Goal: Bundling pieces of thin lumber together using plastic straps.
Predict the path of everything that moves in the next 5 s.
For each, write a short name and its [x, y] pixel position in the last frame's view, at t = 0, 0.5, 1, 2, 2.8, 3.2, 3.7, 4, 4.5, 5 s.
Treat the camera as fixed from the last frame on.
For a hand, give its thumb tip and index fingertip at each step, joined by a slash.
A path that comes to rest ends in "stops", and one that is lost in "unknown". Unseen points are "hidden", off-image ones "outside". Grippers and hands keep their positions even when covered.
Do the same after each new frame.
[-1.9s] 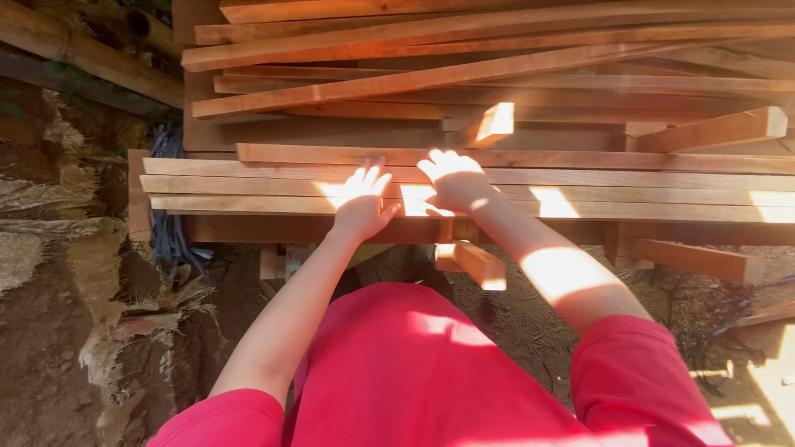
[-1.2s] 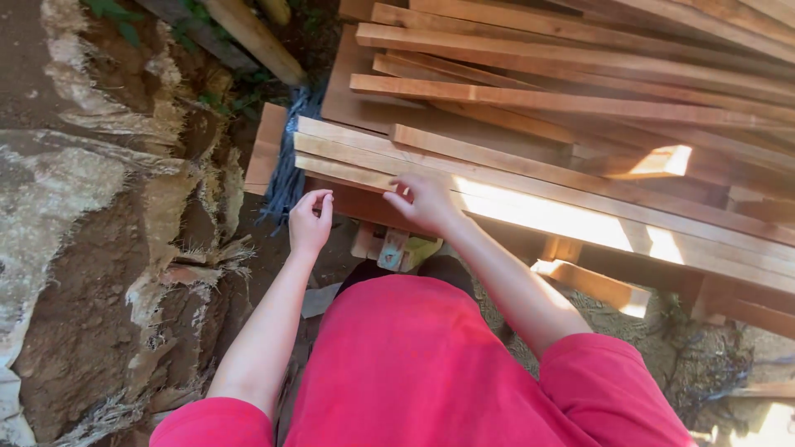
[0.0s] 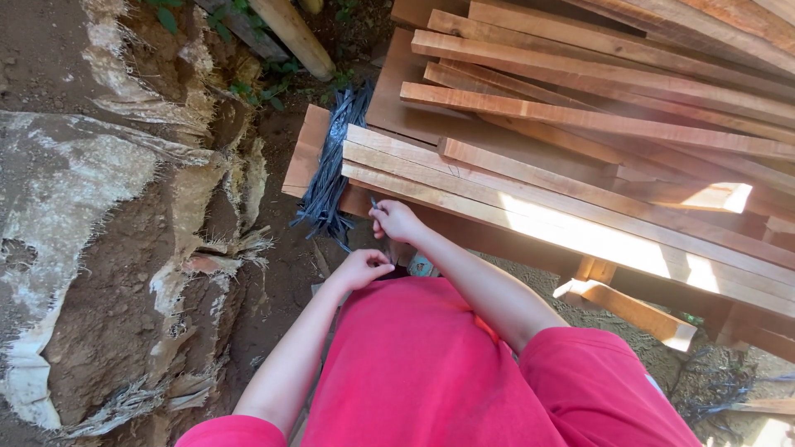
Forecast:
dark blue plastic strap: [383, 227] [485, 199] [548, 154] [560, 225] [572, 202] [570, 181] [568, 184] [568, 189] stops
left hand: [391, 271]/[388, 267] [377, 227]/[376, 226] [470, 217]/[463, 218] [483, 238]/[483, 233] [563, 197]/[550, 193] [553, 197]/[551, 182] [552, 196]/[557, 182] [559, 198]/[569, 183] [561, 198]/[571, 182] [562, 199]/[563, 190]
right hand: [374, 212]/[370, 217] [498, 206]/[485, 211] [539, 144]/[534, 144] [559, 154]/[545, 159] [596, 157]/[570, 180] [598, 159]/[575, 180] [597, 162]/[585, 178] [598, 168]/[586, 181] [592, 169]/[582, 182] [591, 174]/[586, 188]

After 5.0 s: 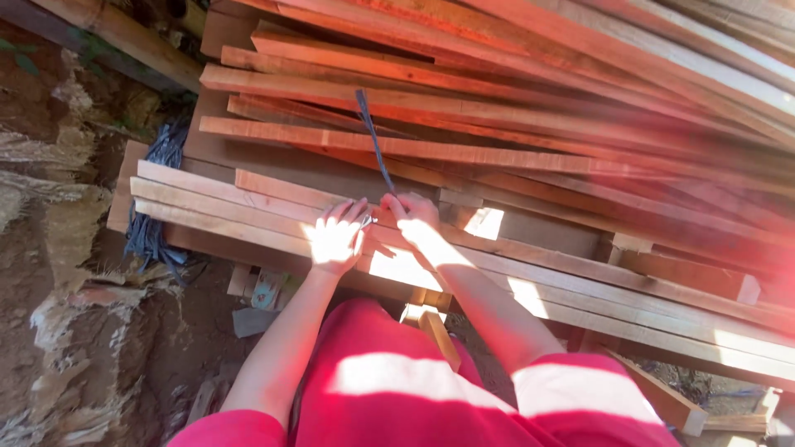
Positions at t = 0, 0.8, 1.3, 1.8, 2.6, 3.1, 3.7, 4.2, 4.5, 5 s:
left hand: [367, 225]/[369, 215] [383, 200]/[383, 198] [383, 192]/[372, 206] [382, 236]/[367, 225] [380, 222]/[374, 230] [386, 225]/[384, 225] [375, 201]/[379, 195] [367, 210]/[330, 193] [368, 216]/[368, 212] [381, 200]/[372, 207]
right hand: [383, 199]/[386, 213] [383, 213]/[387, 216] [378, 213]/[377, 214] [376, 201]/[375, 210] [385, 207]/[381, 206] [365, 212]/[363, 205] [376, 214]/[375, 214] [364, 206]/[368, 218] [379, 192]/[376, 207] [381, 208]/[371, 194]

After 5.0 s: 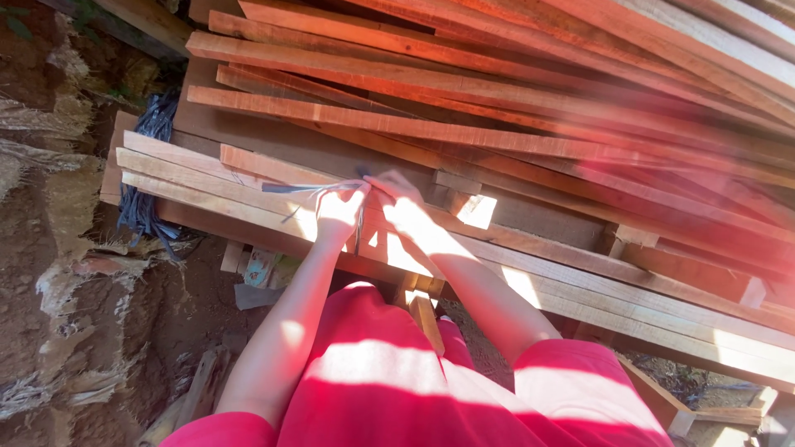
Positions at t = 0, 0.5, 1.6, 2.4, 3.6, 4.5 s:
dark blue plastic strap: [363, 202] [364, 201] [371, 210] [370, 207] [367, 222] [378, 208]
left hand: [374, 185]/[365, 192] [367, 186]/[361, 195] [370, 246]/[363, 254] [364, 215]/[370, 232] [366, 216]/[363, 215] [386, 204]/[375, 208]
right hand: [374, 193]/[364, 178] [377, 199]/[370, 186] [394, 192]/[386, 189] [374, 181]/[381, 183] [376, 184]/[378, 185] [374, 181]/[378, 177]

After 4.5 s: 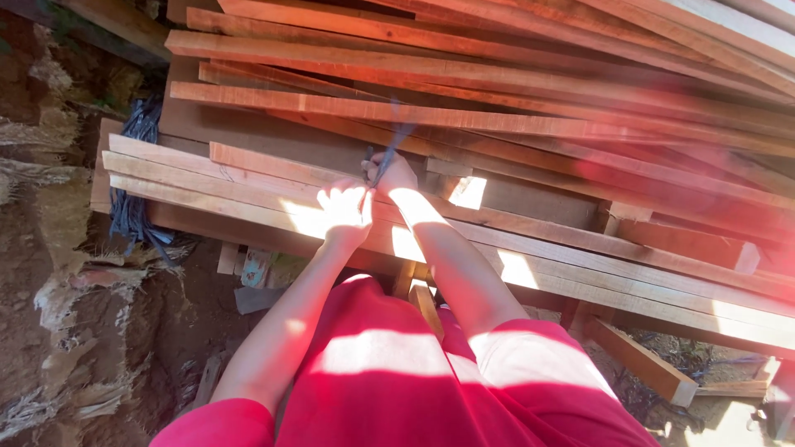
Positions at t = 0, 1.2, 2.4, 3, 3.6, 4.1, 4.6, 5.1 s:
left hand: [377, 191]/[366, 196] [355, 174]/[355, 188] [359, 175]/[363, 192] [358, 176]/[363, 192] [367, 174]/[363, 193] [362, 152]/[369, 172] [352, 190]/[360, 204] [363, 143]/[370, 160]
right hand: [364, 169]/[368, 166] [360, 152]/[359, 158] [364, 179]/[369, 184] [364, 172]/[366, 176] [378, 180]/[370, 182] [374, 181]/[371, 183] [370, 174]/[371, 172] [368, 173]/[368, 173]

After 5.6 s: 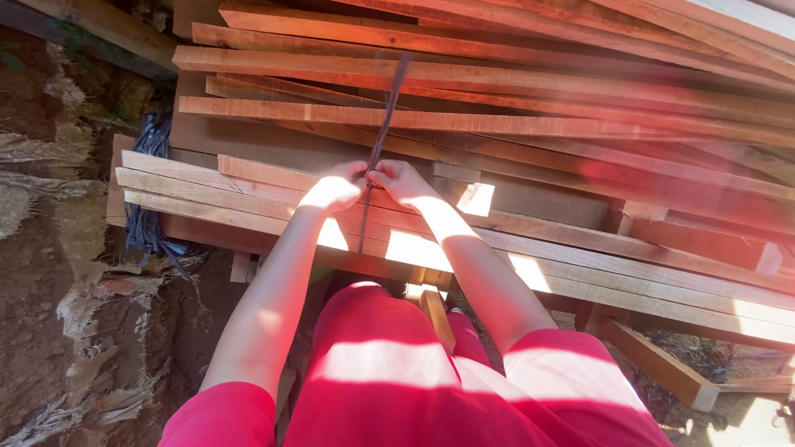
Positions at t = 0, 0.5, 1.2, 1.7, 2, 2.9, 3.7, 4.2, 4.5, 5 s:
left hand: [366, 183]/[371, 178] [365, 182]/[362, 183] [361, 182]/[362, 184] [360, 180]/[359, 182] [366, 172]/[359, 175] [376, 171]/[371, 177] [370, 153]/[368, 156] [372, 147]/[365, 149] stops
right hand: [373, 175]/[370, 181] [370, 175]/[370, 183] [370, 182]/[373, 188] [370, 183]/[374, 181] [373, 182]/[380, 176] [373, 180]/[380, 176] [372, 202]/[382, 200] [376, 182]/[377, 179] [378, 180]/[376, 188] [371, 196]/[376, 196]

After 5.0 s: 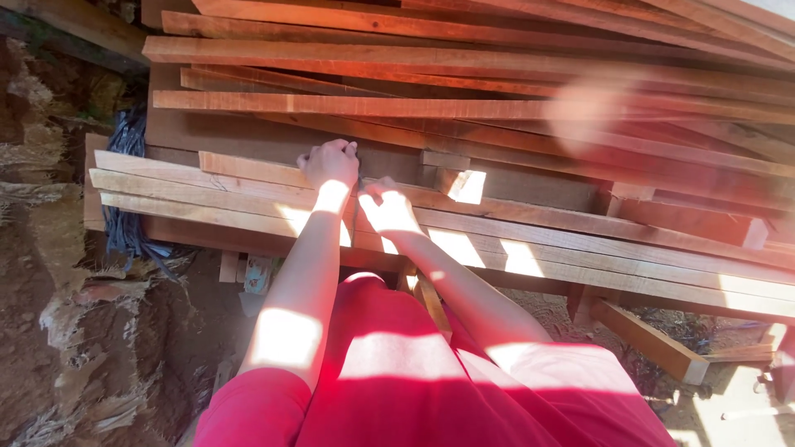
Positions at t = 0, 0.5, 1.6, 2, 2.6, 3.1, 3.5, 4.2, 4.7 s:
dark blue plastic strap: hidden hidden hidden hidden [124, 272] [135, 251] [168, 276] [317, 344] [562, 343]
left hand: [354, 145]/[350, 149] [346, 159]/[331, 138] [251, 283]/[257, 275] [105, 287]/[103, 280] [109, 237]/[103, 234] [133, 306]/[135, 299] [113, 246]/[128, 240] [296, 291]/[317, 275] [553, 383]/[544, 338]
right hand: [358, 197]/[363, 197] [385, 214]/[394, 208] [283, 249]/[294, 228] [142, 297]/[150, 283] [120, 281]/[130, 269] [111, 233]/[130, 229] [153, 266]/[148, 261] [293, 356]/[293, 332] [559, 338]/[549, 317]

